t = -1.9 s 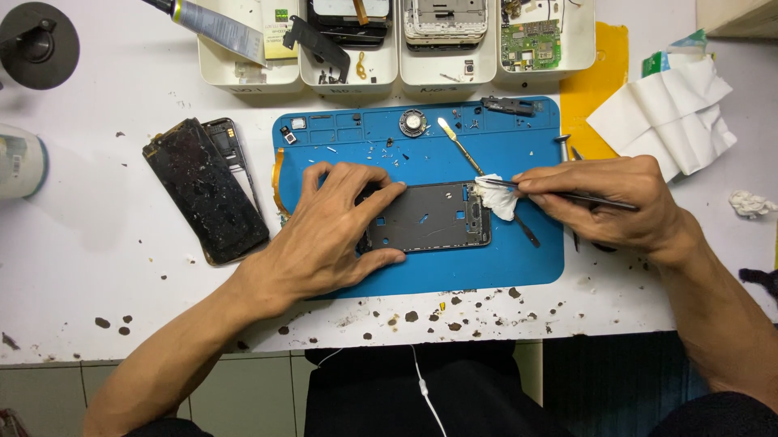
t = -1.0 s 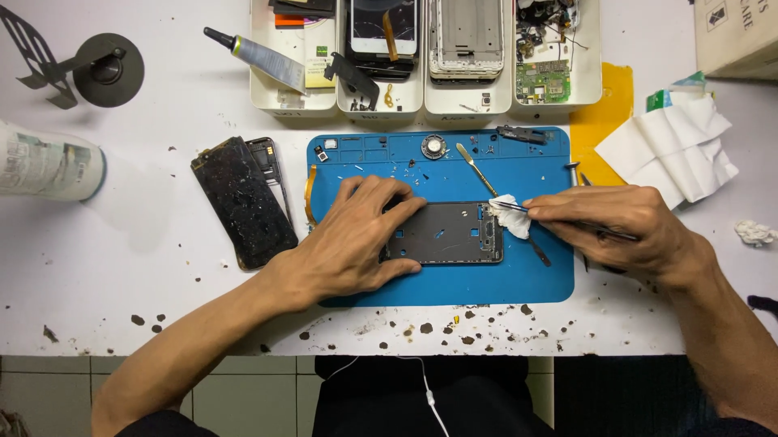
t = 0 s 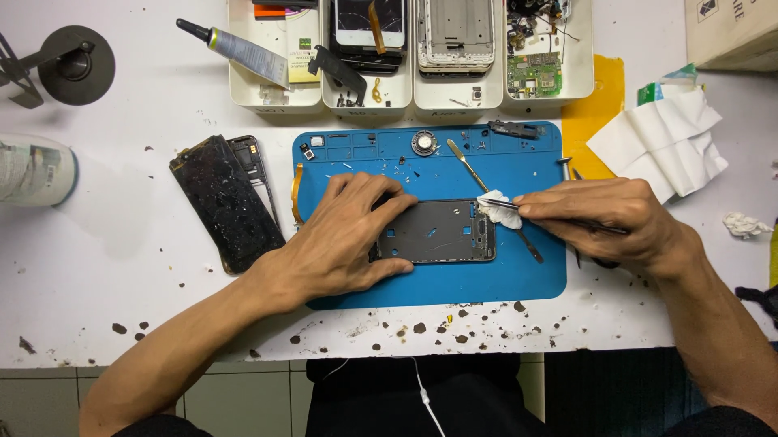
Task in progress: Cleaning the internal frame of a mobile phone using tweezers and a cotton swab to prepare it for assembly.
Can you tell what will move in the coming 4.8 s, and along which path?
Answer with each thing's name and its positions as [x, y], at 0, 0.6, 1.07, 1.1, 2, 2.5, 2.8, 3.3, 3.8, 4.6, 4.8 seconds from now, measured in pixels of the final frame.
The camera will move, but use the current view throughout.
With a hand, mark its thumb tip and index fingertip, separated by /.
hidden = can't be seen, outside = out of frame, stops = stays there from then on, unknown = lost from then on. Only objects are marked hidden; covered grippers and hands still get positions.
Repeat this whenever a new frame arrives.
black tweezers: [562, 216] [561, 217] [563, 215] [563, 215] [552, 214] [545, 210] [532, 213] [546, 254] [531, 263] [529, 214] [525, 216]
small white tissue wad: [501, 210] [500, 208] [501, 208] [501, 208] [491, 208] [484, 208] [474, 209] [490, 249] [479, 258] [472, 212] [469, 213]
dark grey phone internal frame: [434, 231] [433, 231] [434, 231] [434, 231] [434, 230] [434, 230] [434, 232] [443, 267] [443, 276] [430, 233] [431, 233]
left hand: [412, 274]/[416, 201] [413, 274]/[415, 202] [412, 274]/[415, 200] [413, 274]/[415, 199] [411, 273]/[415, 201] [412, 273]/[414, 201] [412, 276]/[414, 202] [403, 298]/[415, 233] [399, 303]/[410, 247] [383, 266]/[391, 203] [383, 266]/[390, 202]
right hand: [537, 227]/[525, 210] [533, 226]/[524, 206] [535, 226]/[527, 206] [535, 226]/[527, 206] [525, 223]/[516, 205] [517, 220]/[507, 204] [506, 221]/[496, 205] [523, 260]/[511, 244] [512, 263]/[495, 257] [505, 206]/[493, 198] [503, 208]/[490, 201]

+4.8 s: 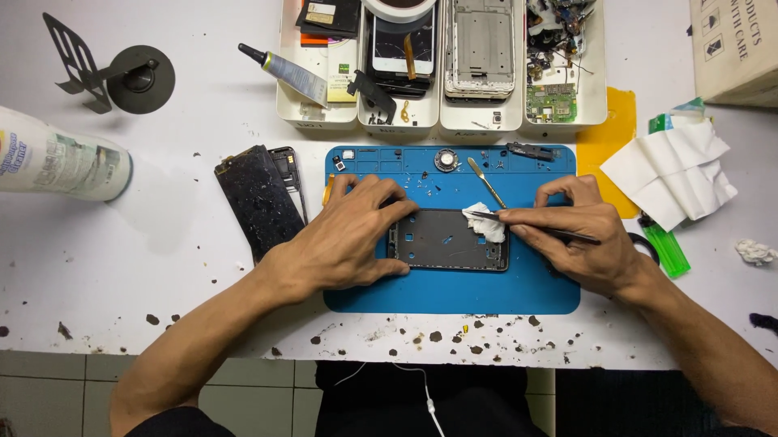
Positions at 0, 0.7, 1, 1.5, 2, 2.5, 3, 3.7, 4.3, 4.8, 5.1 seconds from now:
black tweezers: [537, 227] [497, 223] [486, 223] [487, 221] [496, 222] [562, 226] [517, 224] [486, 219] [496, 222] stops
small white tissue wad: [485, 222] [448, 218] [439, 219] [439, 219] [446, 220] [499, 221] [468, 219] [438, 217] [447, 219] stops
left hand: [403, 268]/[412, 210] [399, 273]/[409, 178] [400, 272]/[414, 179] [399, 272]/[411, 158] [395, 275]/[407, 167] [405, 274]/[416, 207] [406, 274]/[415, 208] [406, 274]/[418, 209] [404, 277]/[413, 200] [402, 270]/[408, 204] [403, 270]/[409, 205]
right hand: [517, 220]/[505, 212] [479, 219]/[466, 212] [467, 220]/[454, 213] [468, 219]/[457, 213] [478, 221]/[465, 213] [536, 229]/[529, 210] [497, 227]/[487, 209] [463, 225]/[453, 207] [477, 225]/[467, 209] stops

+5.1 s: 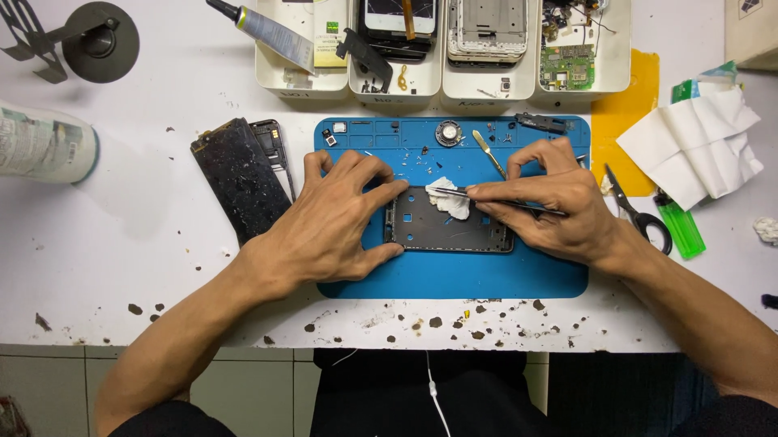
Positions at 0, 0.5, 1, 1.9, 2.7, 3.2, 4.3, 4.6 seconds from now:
black tweezers: [503, 202] [526, 199] [490, 202] [481, 201] [479, 198] [461, 192] [527, 201] [544, 200]
small white tissue wad: [449, 199] [465, 197] [440, 197] [433, 197] [429, 198] [414, 195] [466, 194] [479, 195]
left hand: [400, 254]/[406, 184] [402, 255]/[404, 184] [402, 256]/[406, 187] [398, 248]/[400, 221] [392, 253]/[403, 225] stops
right hand: [480, 208]/[474, 186] [500, 206]/[496, 186] [468, 206]/[462, 187] [460, 207]/[452, 188] [457, 208]/[450, 187] [435, 199]/[430, 184] [504, 207]/[498, 186] [517, 203]/[512, 182]

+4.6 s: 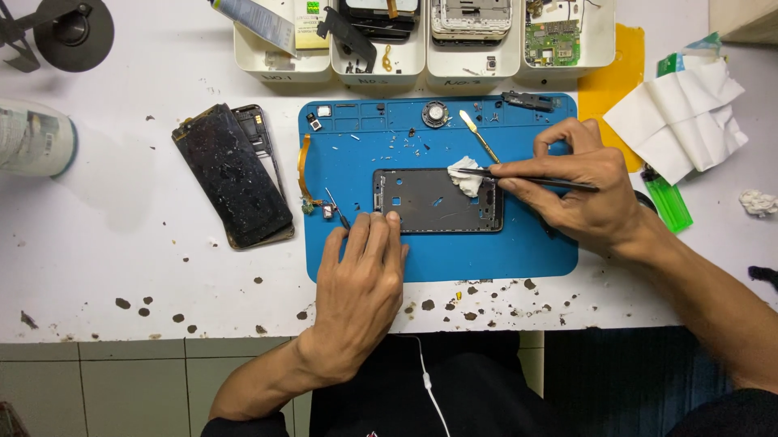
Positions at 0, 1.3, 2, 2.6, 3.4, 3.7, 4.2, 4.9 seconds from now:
black tweezers: [530, 178] [569, 177] [566, 176] [571, 175] [534, 182] [522, 176] [522, 174] [514, 171]
small white tissue wad: [466, 176] [495, 175] [492, 176] [496, 176] [472, 174] [461, 174] [461, 173] [455, 174]
silver precision screwdriver: [575, 154] [575, 154] [575, 154] [575, 154] hidden hidden [556, 220] [553, 223]
right hand: [504, 183]/[499, 162] [544, 188]/[539, 165] [541, 187]/[537, 163] [548, 187]/[540, 163] [513, 192]/[504, 172] [501, 187]/[490, 164] [501, 185]/[492, 164] [496, 183]/[487, 161]

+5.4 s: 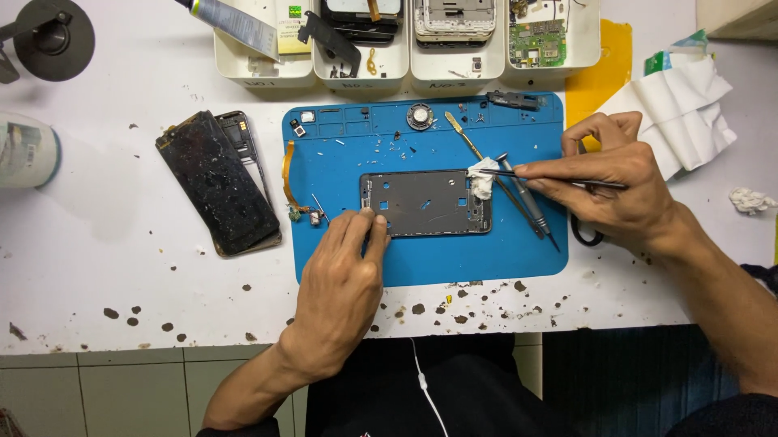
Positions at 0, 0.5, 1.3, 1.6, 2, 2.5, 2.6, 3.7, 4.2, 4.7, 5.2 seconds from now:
black tweezers: [557, 180] [583, 190] [591, 179] [617, 176] [617, 212] [594, 204] [591, 206] [615, 205] [617, 204] [597, 185] [609, 176]
small white tissue wad: [483, 177] [497, 180] [499, 178] [505, 181] [488, 198] [477, 207] [476, 212] [503, 194] [495, 193] [509, 191] [486, 196]
dark grey phone internal frame: [425, 204] [430, 205] [430, 205] [425, 209] [444, 241] stops
left hand: [382, 236]/[380, 215] [380, 237]/[381, 216] [401, 242]/[411, 199] [399, 257]/[401, 184] [476, 242]/[479, 159] [469, 219]/[479, 188] [468, 216]/[475, 197] [505, 212]/[499, 173] [496, 213]/[490, 177] [488, 214]/[496, 149] [471, 196]/[474, 158]
right hand: [532, 185]/[525, 167] [550, 192]/[546, 173] [549, 184]/[547, 165] [574, 180]/[572, 158] [561, 199]/[555, 177] [542, 199]/[534, 180] [539, 204]/[531, 183] [506, 207]/[529, 161] [504, 208]/[526, 159] [518, 207]/[536, 153] [526, 199]/[542, 138]

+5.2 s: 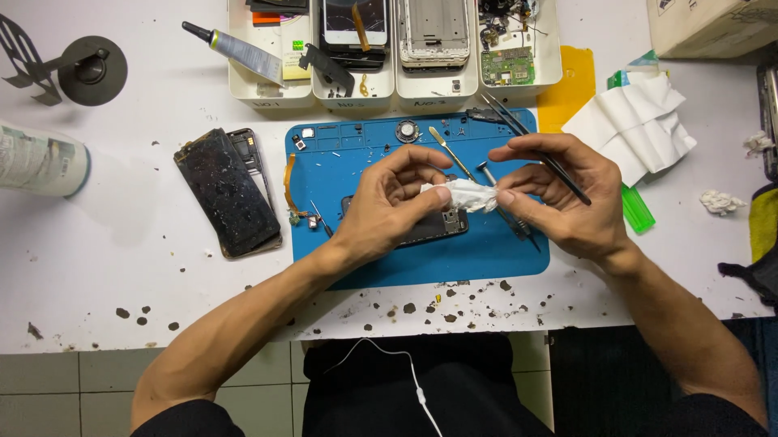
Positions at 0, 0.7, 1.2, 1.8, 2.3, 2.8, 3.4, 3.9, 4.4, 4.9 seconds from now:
black tweezers: [537, 151] [529, 150] [534, 153] [507, 214] [491, 231] [507, 254] stops
small white tissue wad: [464, 195] [456, 195] [461, 206] [450, 194] [448, 192] [452, 194] [465, 197] [502, 210] [505, 221] [507, 228]
black-handled scissors: [560, 213] [560, 213] [560, 213] [560, 213] [560, 213] [579, 204] [625, 216] [554, 271] [546, 268] [545, 263]
left hand: [450, 193]/[451, 161] [456, 204]/[445, 166] [464, 217]/[464, 170] [448, 196]/[464, 178] [451, 209]/[465, 171] [457, 209]/[469, 179] [470, 215]/[487, 174] [504, 231]/[530, 183] [507, 238]/[537, 193] [509, 246]/[541, 202]
right hand: [501, 199]/[511, 143] [490, 209]/[500, 142] [496, 200]/[504, 143] [492, 252]/[471, 221] [482, 252]/[486, 238] [571, 232]/[592, 191] [604, 249]/[586, 188] [538, 309]/[505, 263] [528, 301]/[500, 258] [524, 300]/[499, 256]

